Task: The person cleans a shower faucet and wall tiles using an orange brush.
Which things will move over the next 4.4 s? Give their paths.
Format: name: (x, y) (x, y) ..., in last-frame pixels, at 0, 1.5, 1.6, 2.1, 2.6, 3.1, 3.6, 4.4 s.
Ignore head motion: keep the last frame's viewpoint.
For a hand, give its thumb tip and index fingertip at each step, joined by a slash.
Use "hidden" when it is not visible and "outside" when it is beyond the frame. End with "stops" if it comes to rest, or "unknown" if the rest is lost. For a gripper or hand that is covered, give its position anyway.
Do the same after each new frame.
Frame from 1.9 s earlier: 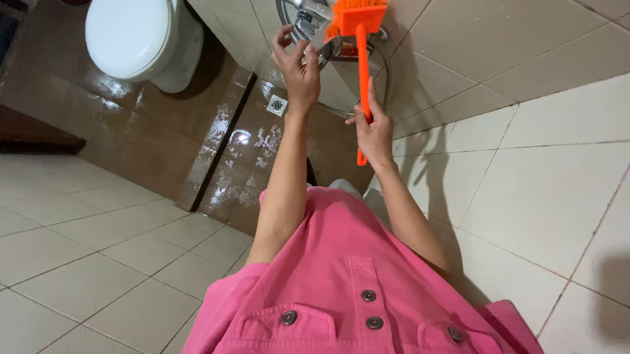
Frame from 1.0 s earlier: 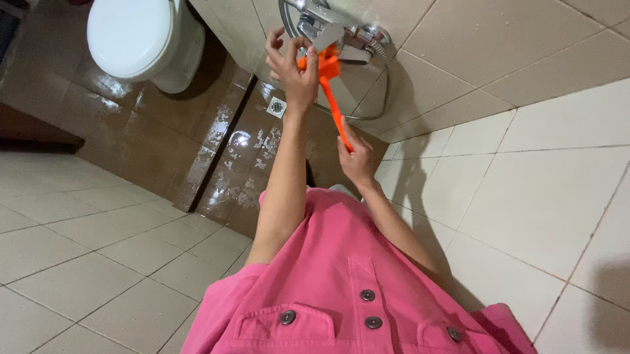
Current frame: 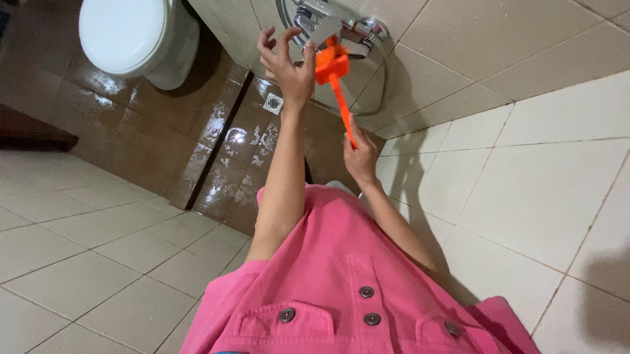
orange scrub brush: (339, 93) (361, 71) (359, 74) (369, 73) (375, 77) (375, 79) (370, 75) (349, 60)
left hand: (312, 43)/(298, 30) (306, 44)/(299, 32) (308, 46)/(300, 32) (311, 38)/(311, 32) (310, 40)/(308, 31) (306, 41)/(304, 32) (308, 40)/(307, 29) (310, 45)/(310, 31)
right hand: (346, 136)/(353, 113) (347, 119)/(365, 95) (349, 121)/(363, 98) (358, 118)/(372, 96) (360, 122)/(376, 101) (361, 124)/(376, 104) (354, 122)/(370, 101) (346, 113)/(358, 88)

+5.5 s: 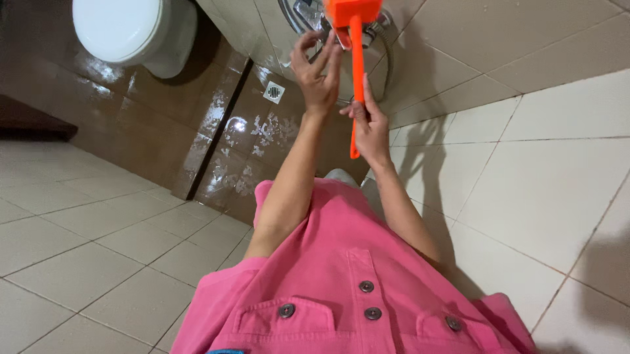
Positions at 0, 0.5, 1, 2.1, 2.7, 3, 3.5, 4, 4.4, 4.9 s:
orange scrub brush: (356, 47) (327, 58) (320, 71) (321, 79) (316, 57) (314, 54) (316, 59) (315, 64) (318, 77) (315, 68)
left hand: (338, 51)/(333, 36) (321, 71)/(329, 66) (328, 80)/(330, 85) (325, 86)/(327, 91) (320, 61)/(323, 63) (317, 57)/(322, 62) (319, 62)/(323, 64) (319, 68)/(320, 71) (321, 79)/(320, 84) (319, 74)/(322, 76)
right hand: (354, 103)/(365, 76) (333, 113)/(342, 86) (336, 123)/(337, 96) (331, 135)/(335, 105) (329, 128)/(332, 101) (329, 125)/(332, 103) (329, 128)/(330, 109) (333, 130)/(331, 111) (330, 138)/(328, 134) (330, 130)/(330, 115)

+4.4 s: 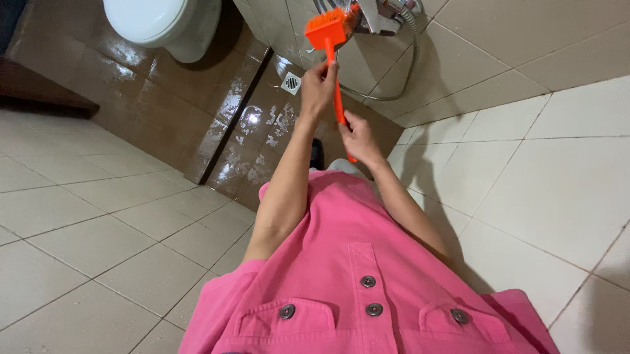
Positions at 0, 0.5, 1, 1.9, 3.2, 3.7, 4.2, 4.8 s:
orange scrub brush: (332, 61) (330, 51) (332, 50) (336, 43) (349, 53) (359, 52) (361, 54) (370, 60)
left hand: (335, 62)/(334, 69) (333, 58)/(336, 60) (336, 68)/(333, 49) (342, 54)/(338, 39) (355, 62)/(349, 47) (361, 60)/(364, 66) (362, 62)/(364, 68) (375, 67)/(372, 72)
right hand: (341, 124)/(338, 120) (341, 116)/(342, 100) (339, 117)/(341, 111) (343, 105)/(336, 105) (346, 111)/(343, 109) (354, 111)/(346, 110) (350, 106)/(344, 106) (364, 117)/(359, 114)

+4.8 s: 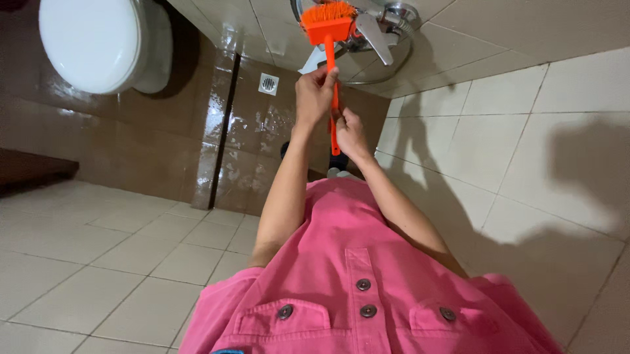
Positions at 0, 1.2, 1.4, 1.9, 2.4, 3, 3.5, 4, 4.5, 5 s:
orange scrub brush: (331, 59) (311, 62) (312, 64) (309, 74) (342, 83) (322, 87) (319, 83) (345, 76) (308, 78) (324, 66)
left hand: (336, 68)/(335, 72) (313, 68)/(313, 78) (313, 70)/(313, 76) (314, 79)/(313, 89) (343, 97)/(342, 98) (327, 99)/(325, 100) (323, 96)/(324, 98) (348, 89)/(347, 96) (314, 92)/(312, 91) (325, 80)/(323, 74)
right hand: (339, 115)/(334, 114) (310, 116)/(308, 108) (308, 119)/(305, 113) (317, 131)/(313, 119) (334, 134)/(332, 126) (332, 142)/(322, 134) (329, 139)/(322, 127) (342, 127)/(337, 121) (320, 133)/(313, 123) (323, 112)/(321, 102)

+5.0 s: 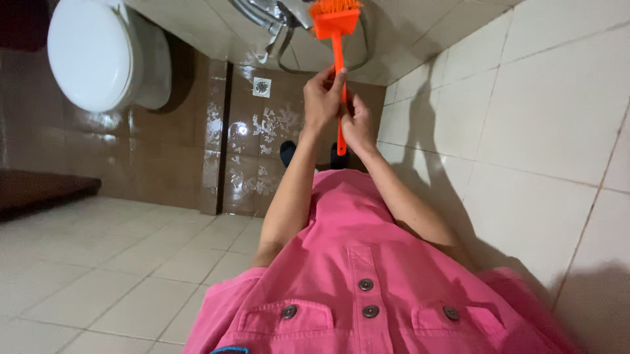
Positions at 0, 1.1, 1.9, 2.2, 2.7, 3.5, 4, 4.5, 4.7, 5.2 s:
orange scrub brush: (339, 57) (333, 23) (347, 22) (337, 26) (332, 15) (330, 16) (330, 23) (357, 29) (347, 25) (319, 10)
chrome faucet lever: (299, 12) outside outside outside outside outside outside outside outside outside
left hand: (342, 71)/(339, 65) (285, 11)/(293, 27) (299, 2)/outside (297, 3)/outside (296, 6)/outside outside (274, 6)/outside (263, 3)/outside (264, 1)/outside outside
right hand: (341, 103)/(338, 93) (333, 70)/(331, 65) (341, 63)/(341, 58) (338, 73)/(339, 60) (337, 57)/(344, 19) (332, 62)/(342, 25) (333, 66)/(344, 28) (355, 69)/(366, 33) (342, 67)/(354, 34) (322, 59)/(330, 22)

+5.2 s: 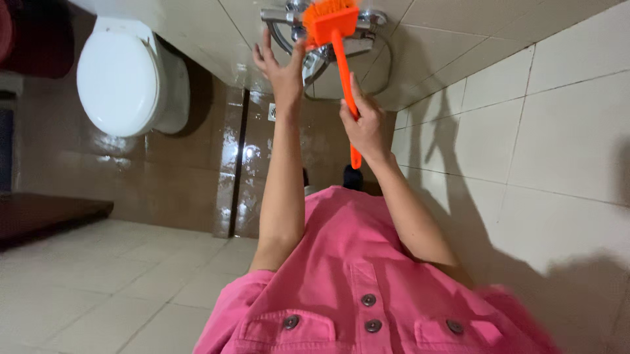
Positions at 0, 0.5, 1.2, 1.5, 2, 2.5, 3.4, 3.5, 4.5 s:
orange scrub brush: (343, 61) (341, 52) (345, 63) (358, 60) (357, 72) (347, 75) (342, 64) (330, 74) (348, 60)
chrome faucet lever: (311, 41) (320, 28) hidden hidden hidden hidden hidden hidden hidden
chrome shower pipe with flat shower head: (278, 35) (271, 28) (284, 37) (294, 42) (307, 55) (312, 63) (299, 53) (301, 55) (326, 54)
left hand: (301, 45)/(264, 29) (274, 12)/(252, 4) (279, 11)/(274, 12) (284, 18)/(281, 21) (285, 43)/(279, 42) (296, 58)/(284, 50) (291, 45)/(286, 35) (292, 46)/(290, 36) (312, 56)/(306, 40)
right hand: (344, 104)/(353, 72) (332, 96)/(347, 64) (333, 107)/(351, 79) (346, 105)/(365, 75) (357, 118)/(372, 88) (350, 112)/(359, 82) (334, 106)/(350, 79) (325, 113)/(340, 87) (343, 103)/(360, 74)

